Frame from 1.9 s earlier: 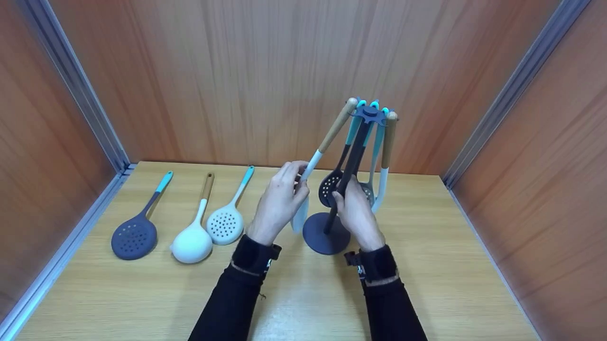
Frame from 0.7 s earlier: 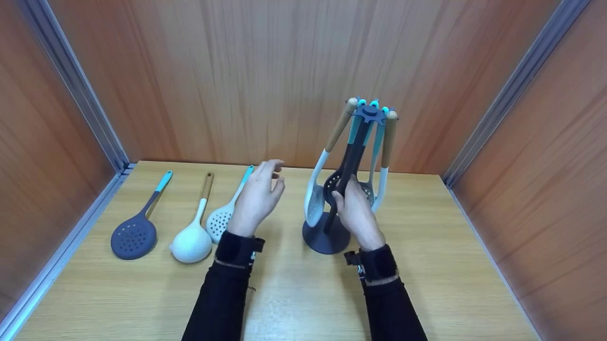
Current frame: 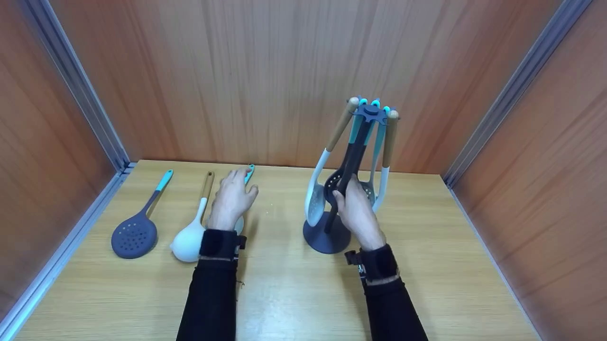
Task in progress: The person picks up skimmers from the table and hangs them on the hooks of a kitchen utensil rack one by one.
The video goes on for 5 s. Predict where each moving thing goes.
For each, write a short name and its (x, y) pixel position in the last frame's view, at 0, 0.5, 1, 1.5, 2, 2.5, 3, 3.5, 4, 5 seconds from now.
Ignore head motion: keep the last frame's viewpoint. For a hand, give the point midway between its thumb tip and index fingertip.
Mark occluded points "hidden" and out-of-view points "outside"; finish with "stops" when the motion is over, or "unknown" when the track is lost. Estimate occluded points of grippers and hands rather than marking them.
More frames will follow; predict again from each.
white skimmer with turquoise handle: (239, 224) (239, 224) (239, 224) (238, 195) (238, 197) (238, 197) (238, 187) (239, 174) (238, 164) (242, 156)
left hand: (248, 176) (239, 183) (237, 191) (236, 199) (232, 208) (230, 200) (235, 186) (235, 173) (237, 161) (245, 151)

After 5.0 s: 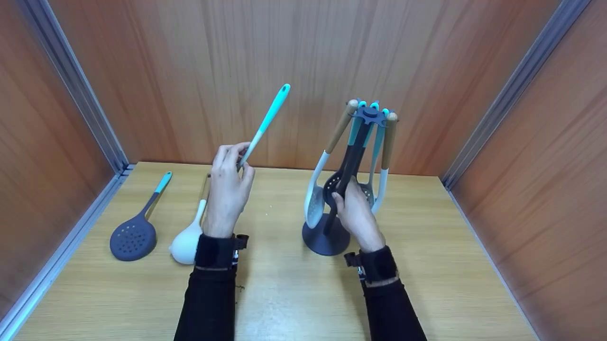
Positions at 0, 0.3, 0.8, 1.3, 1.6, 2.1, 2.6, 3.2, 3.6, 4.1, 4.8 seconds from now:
white skimmer with turquoise handle: (243, 161) (247, 162) (253, 161) (262, 164) (267, 165) (272, 166) (280, 168) (285, 170) (287, 171) (290, 173) (302, 177)
left hand: (244, 153) (249, 155) (255, 158) (263, 162) (269, 163) (274, 164) (280, 166) (286, 168) (287, 169) (291, 172) (303, 177)

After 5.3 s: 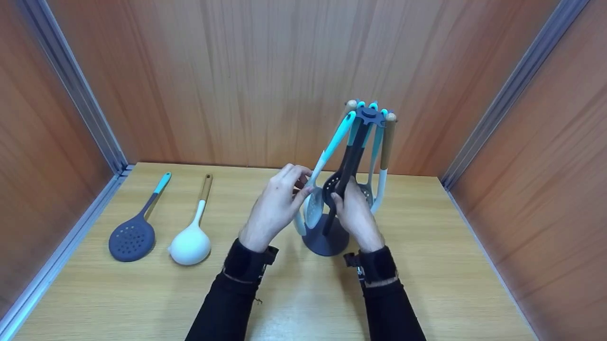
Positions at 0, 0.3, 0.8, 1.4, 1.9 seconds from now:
left hand: (309, 184) (311, 185) (312, 185) (294, 175) (269, 167)

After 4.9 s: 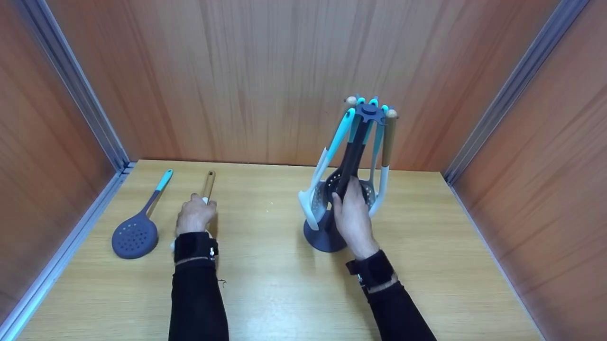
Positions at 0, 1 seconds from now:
white ladle with wooden handle: (204, 201) (213, 191)
left hand: (201, 202) (209, 192)

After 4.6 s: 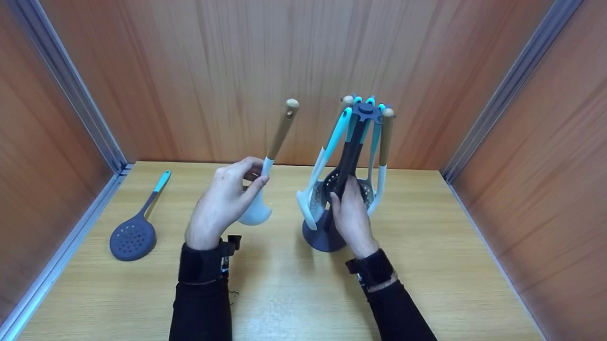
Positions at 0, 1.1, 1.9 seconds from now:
white ladle with wooden handle: (266, 171) (292, 179) (311, 181)
left hand: (265, 175) (292, 183) (310, 182)

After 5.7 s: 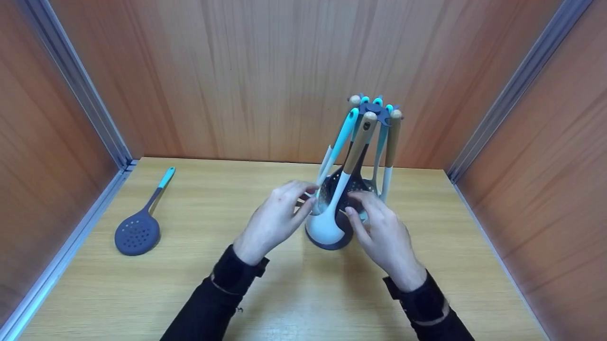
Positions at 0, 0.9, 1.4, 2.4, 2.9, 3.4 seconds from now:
left hand: (313, 195) (278, 192) (254, 192) (206, 193) (182, 193) (164, 199)
right hand: (343, 202) (318, 241) (307, 260) (299, 281) (300, 286) (301, 289)

